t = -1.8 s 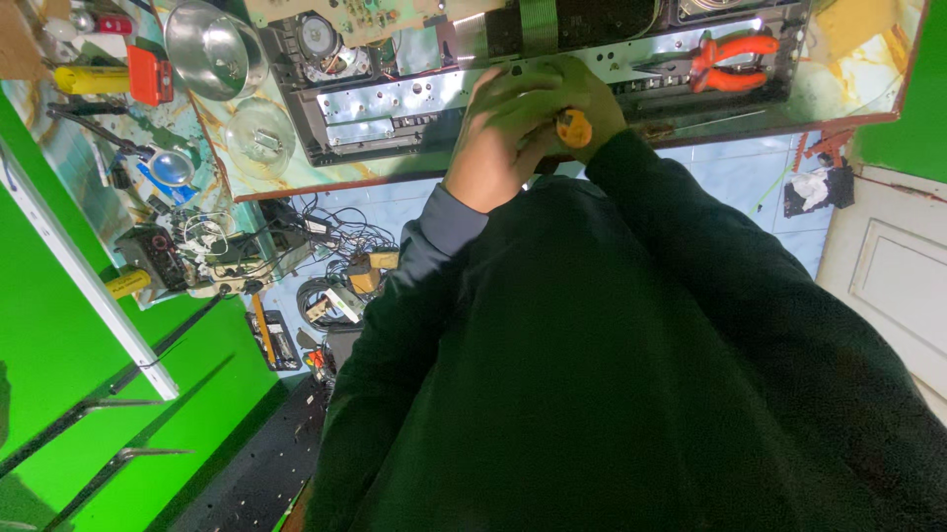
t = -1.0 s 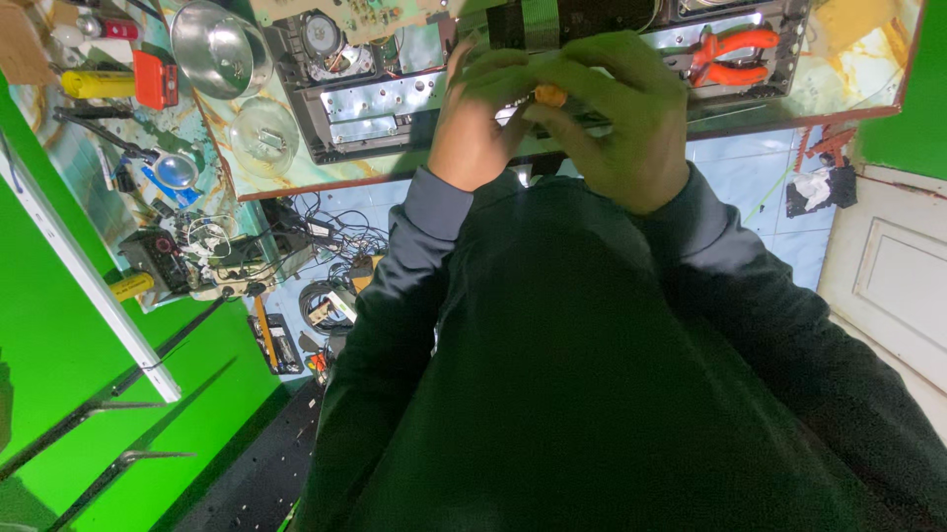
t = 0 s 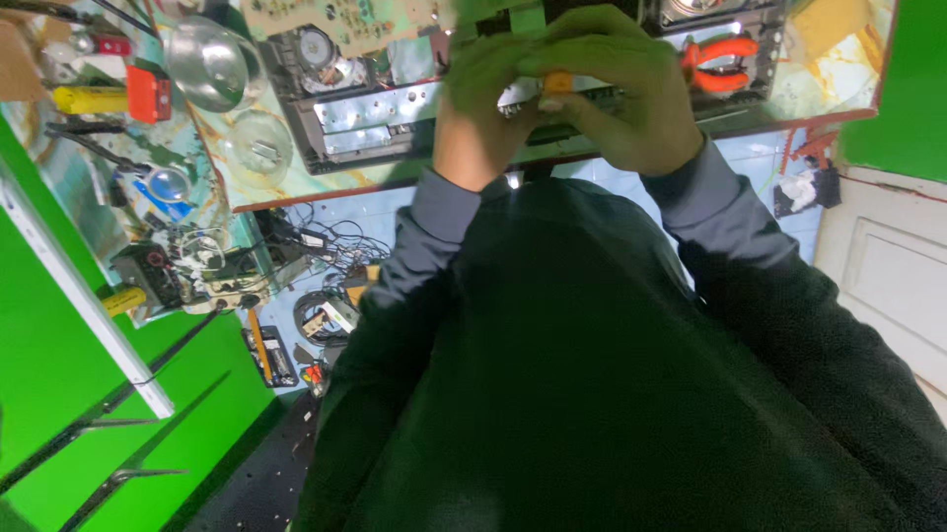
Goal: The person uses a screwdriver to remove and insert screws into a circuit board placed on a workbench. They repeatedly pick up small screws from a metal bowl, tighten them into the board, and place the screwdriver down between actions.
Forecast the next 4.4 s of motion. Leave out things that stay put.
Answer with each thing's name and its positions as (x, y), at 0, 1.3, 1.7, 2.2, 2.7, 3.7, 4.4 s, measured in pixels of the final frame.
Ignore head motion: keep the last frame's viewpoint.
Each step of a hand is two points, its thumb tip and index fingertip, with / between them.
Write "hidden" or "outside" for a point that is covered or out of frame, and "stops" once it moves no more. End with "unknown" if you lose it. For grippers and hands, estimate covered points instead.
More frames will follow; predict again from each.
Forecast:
orange and black screwdriver: (556, 83) (559, 69) (555, 81) (565, 74) (556, 81) (552, 70) (560, 63)
left hand: (538, 94)/(528, 58) (553, 95)/(556, 48) (555, 92)/(549, 41) (553, 99)/(547, 49) (549, 103)/(557, 49) (542, 94)/(546, 42) (558, 107)/(556, 49)
right hand: (549, 106)/(541, 59) (559, 78)/(567, 63) (548, 95)/(570, 46) (560, 89)/(566, 42) (560, 103)/(564, 57) (559, 85)/(552, 52) (565, 75)/(554, 33)

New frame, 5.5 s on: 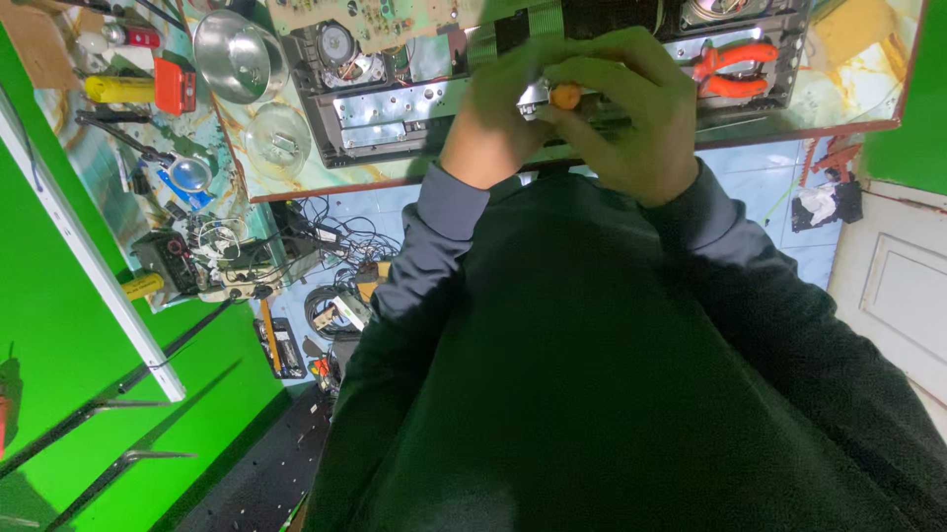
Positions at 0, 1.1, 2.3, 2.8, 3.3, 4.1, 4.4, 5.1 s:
orange and black screwdriver: (565, 96) (560, 72) (626, 92) (672, 125) (754, 145) hidden hidden (449, 47)
left hand: (554, 117)/(555, 53) (568, 93)/(553, 39) (468, 47)/(493, 28) (453, 74)/(510, 64) (449, 72)/(556, 43) (512, 108)/(517, 82) (556, 104)/(566, 106) (478, 81)/(500, 112)
right hand: (551, 108)/(558, 64) (568, 85)/(551, 31) (553, 100)/(556, 91) (563, 88)/(564, 79) (539, 129)/(538, 112) (537, 159)/(538, 155) (539, 155)/(534, 149) (556, 98)/(548, 85)

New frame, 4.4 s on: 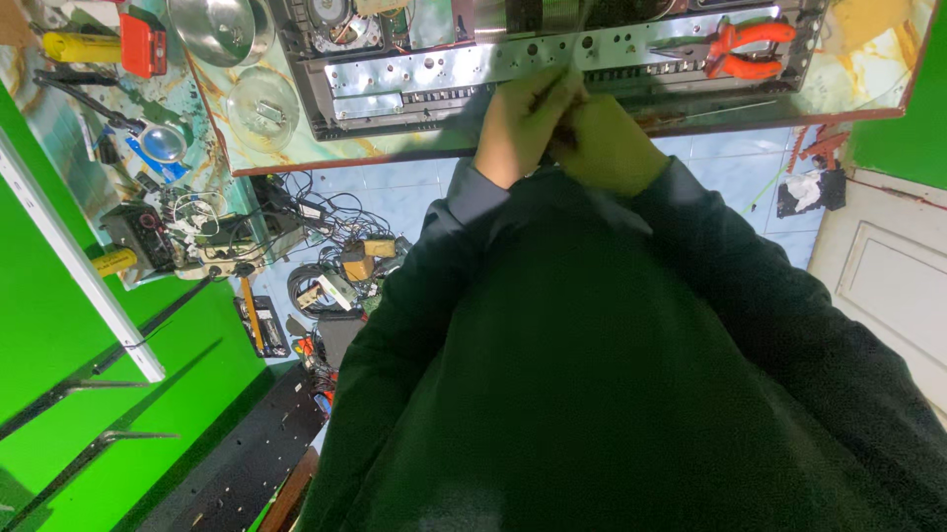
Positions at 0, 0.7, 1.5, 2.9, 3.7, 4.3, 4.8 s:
orange and black screwdriver: hidden (456, 19) (488, 69) (391, 29) (111, 85) (73, 11) outside
left hand: (567, 86)/(576, 88) (485, 58)/(507, 93) (476, 67)/(508, 41) (424, 72)/(477, 83) (218, 184)/(251, 192) (191, 124)/(200, 109) (168, 52)/(177, 41)
right hand: (546, 140)/(540, 133) (561, 80)/(553, 66) (528, 147)/(534, 128) (478, 152)/(468, 132) (250, 193)/(250, 182) (177, 117)/(181, 112) (154, 45)/(161, 43)

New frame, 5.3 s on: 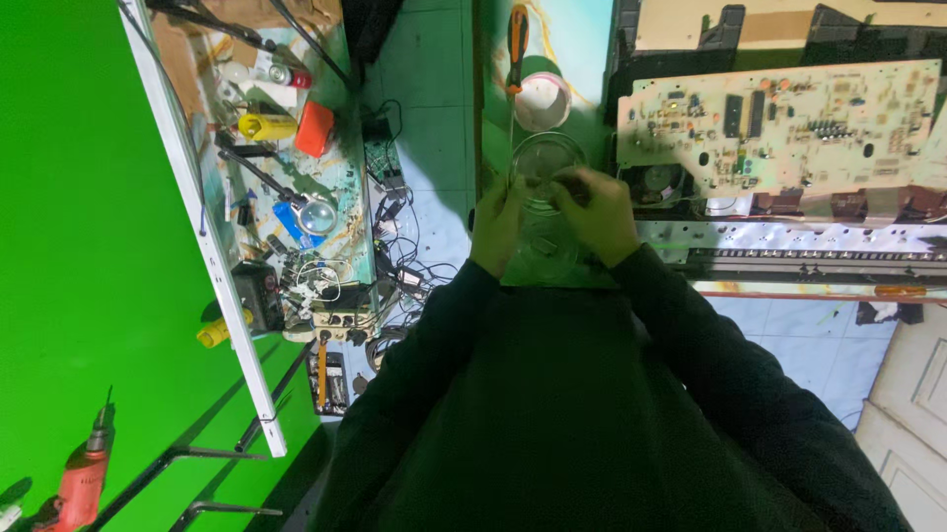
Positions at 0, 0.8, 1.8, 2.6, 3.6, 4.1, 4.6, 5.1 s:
orange and black screwdriver: (515, 86) (709, 199) (838, 412) outside outside outside outside outside
left hand: (520, 182)/(534, 183) (581, 230)/(583, 220) (639, 357)/(649, 348) (940, 439)/(922, 435) outside outside outside outside
right hand: (555, 190)/(558, 178) (619, 230)/(615, 219) (687, 372)/(689, 375) outside outside outside outside outside

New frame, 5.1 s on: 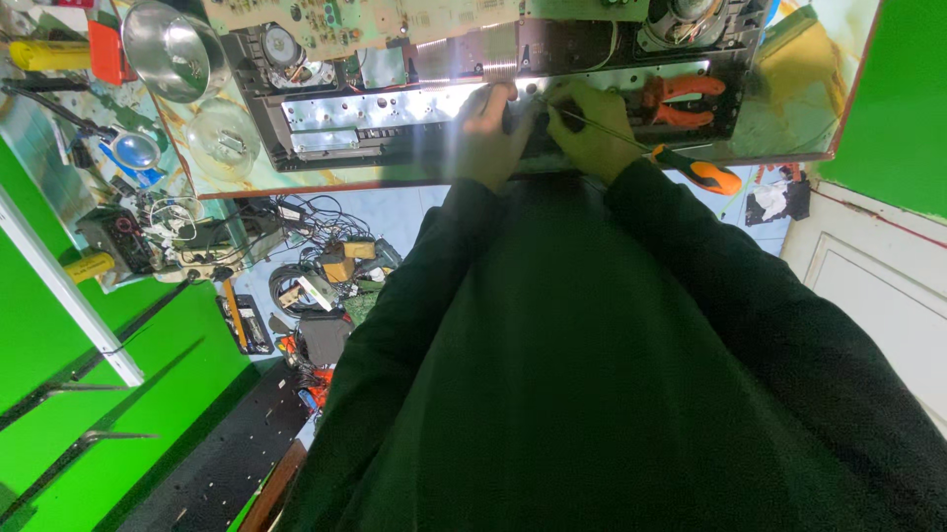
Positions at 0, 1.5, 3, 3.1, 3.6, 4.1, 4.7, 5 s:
orange and black screwdriver: (660, 155) (555, 130) (541, 142) (541, 140) (544, 130) (547, 128) (576, 112) (558, 130)
left hand: (531, 110)/(512, 97) (542, 141)/(552, 115) (544, 146)/(553, 124) (545, 145)/(553, 126) (546, 145)/(549, 119) (558, 129)/(549, 85) (547, 140)/(560, 121) (559, 136)/(549, 96)
right hand: (550, 114)/(553, 100) (537, 127)/(528, 102) (553, 155)/(526, 139) (548, 149)/(524, 136) (541, 143)/(533, 125) (547, 137)/(530, 127) (572, 118)/(562, 86) (551, 148)/(545, 113)

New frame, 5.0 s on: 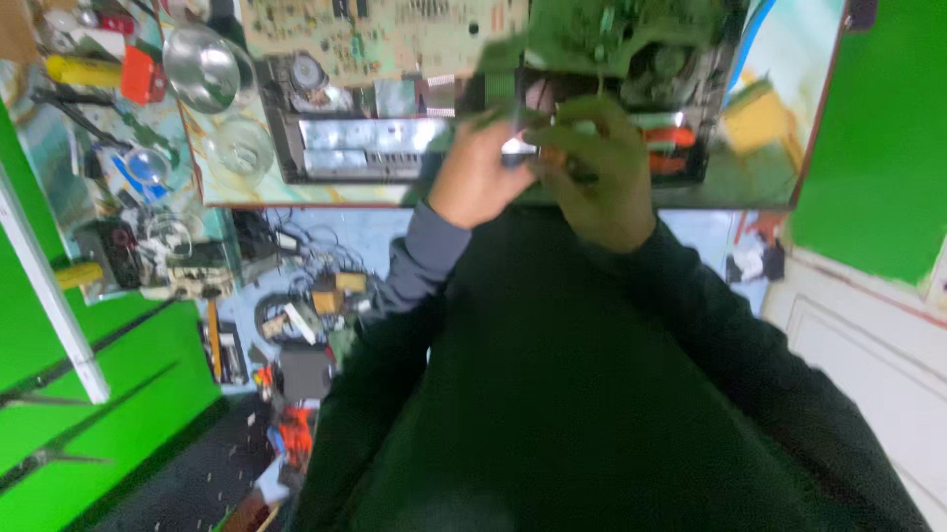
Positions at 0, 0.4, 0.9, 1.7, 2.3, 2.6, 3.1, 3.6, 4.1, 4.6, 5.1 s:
orange and black screwdriver: (550, 155) (550, 160) (549, 154) (550, 144) (548, 144) (539, 155) (550, 150) (558, 141) (540, 125) (496, 122) (496, 124)
left hand: (551, 161)/(545, 128) (541, 160)/(549, 137) (550, 160)/(547, 121) (544, 152)/(538, 110) (540, 167)/(565, 119) (549, 160)/(554, 129) (542, 158)/(544, 102) (547, 158)/(553, 110) (543, 142)/(543, 116) (515, 134)/(513, 116) (514, 135)/(512, 117)
right hand: (544, 169)/(540, 139) (537, 186)/(546, 141) (544, 167)/(540, 138) (547, 163)/(542, 130) (549, 160)/(551, 115) (536, 169)/(532, 134) (552, 160)/(538, 131) (557, 150)/(557, 116) (587, 124)/(581, 86) (551, 171)/(554, 145) (536, 168)/(539, 162)

